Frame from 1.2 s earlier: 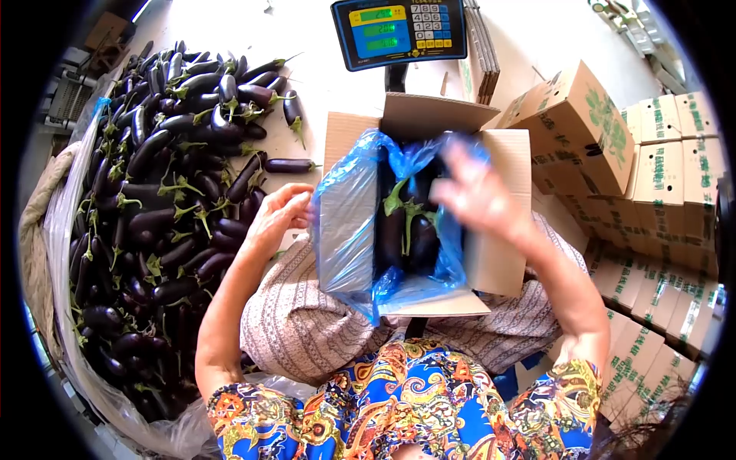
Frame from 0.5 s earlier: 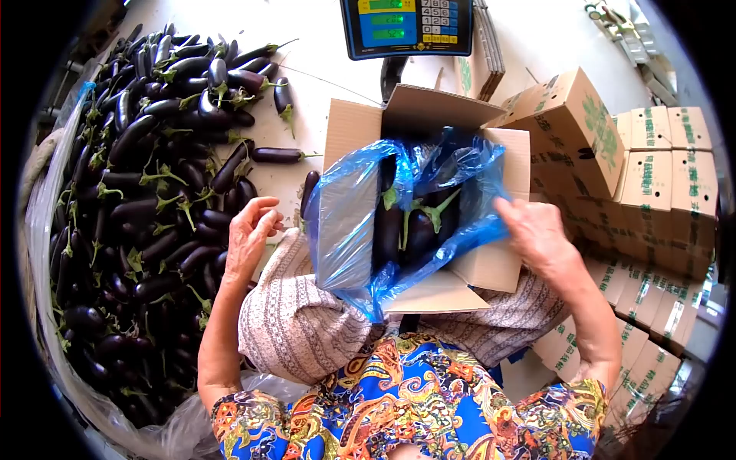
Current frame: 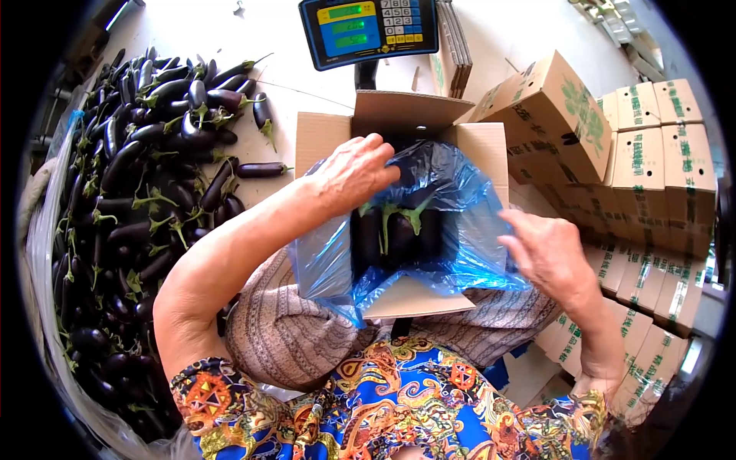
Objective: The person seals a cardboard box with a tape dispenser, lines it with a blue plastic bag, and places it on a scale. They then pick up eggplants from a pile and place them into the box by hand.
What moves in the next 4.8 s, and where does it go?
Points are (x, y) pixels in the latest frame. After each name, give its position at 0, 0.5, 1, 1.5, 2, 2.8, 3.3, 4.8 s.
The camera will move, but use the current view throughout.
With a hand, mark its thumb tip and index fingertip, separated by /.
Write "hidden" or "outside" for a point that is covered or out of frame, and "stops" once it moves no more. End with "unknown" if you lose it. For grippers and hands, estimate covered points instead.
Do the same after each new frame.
blue plastic bag: (408, 230) (420, 188) (416, 194) (416, 194) (403, 213) (363, 225) (379, 214) (438, 208)
plump purple eggplant: (400, 237) (400, 237) (401, 235) (460, 232) (228, 214) (230, 276) (249, 251) hidden
left hand: (377, 180)/(388, 177) (332, 55)/(336, 46) (383, 197)/(396, 179) (413, 246)/(438, 185) (248, 235)/(241, 208) (217, 275)/(228, 264) (240, 264)/(225, 252) (423, 226)/(426, 179)
right hand: (500, 241)/(504, 219) (546, 93)/(546, 96) (422, 232)/(415, 212) (490, 234)/(473, 202) (429, 299)/(428, 292) (403, 322)/(373, 318) (400, 300)/(388, 301) (419, 333)/(422, 322)

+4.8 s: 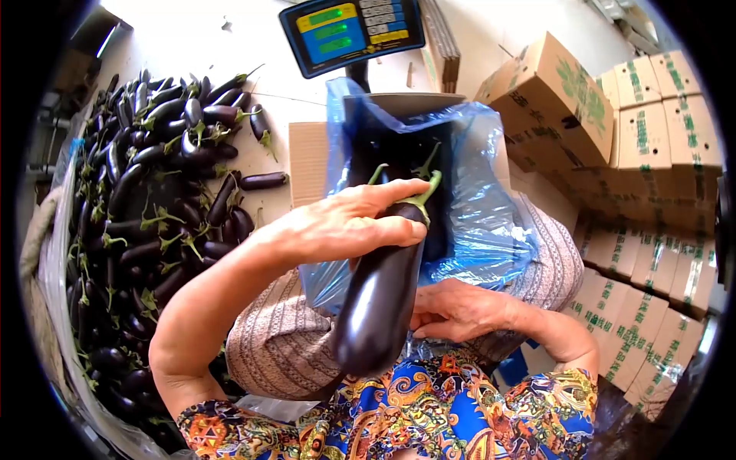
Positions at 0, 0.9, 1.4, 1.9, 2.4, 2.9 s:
blue plastic bag: (435, 207) (423, 220) (424, 210) (413, 219) (411, 219) (411, 255)
long dark eggplant: (381, 290) (417, 241) (425, 238) (414, 220) stops
left hand: (411, 232)/(415, 181) (434, 224)/(424, 181) (444, 223)/(440, 178) (371, 145)/(369, 61) (352, 132)/(343, 78) (370, 249)/(380, 243)
right hand: (421, 336)/(423, 325) (439, 333)/(437, 324) (477, 316)/(470, 301) (478, 160)/(492, 99) (473, 140)/(482, 95) (436, 234)/(427, 227)

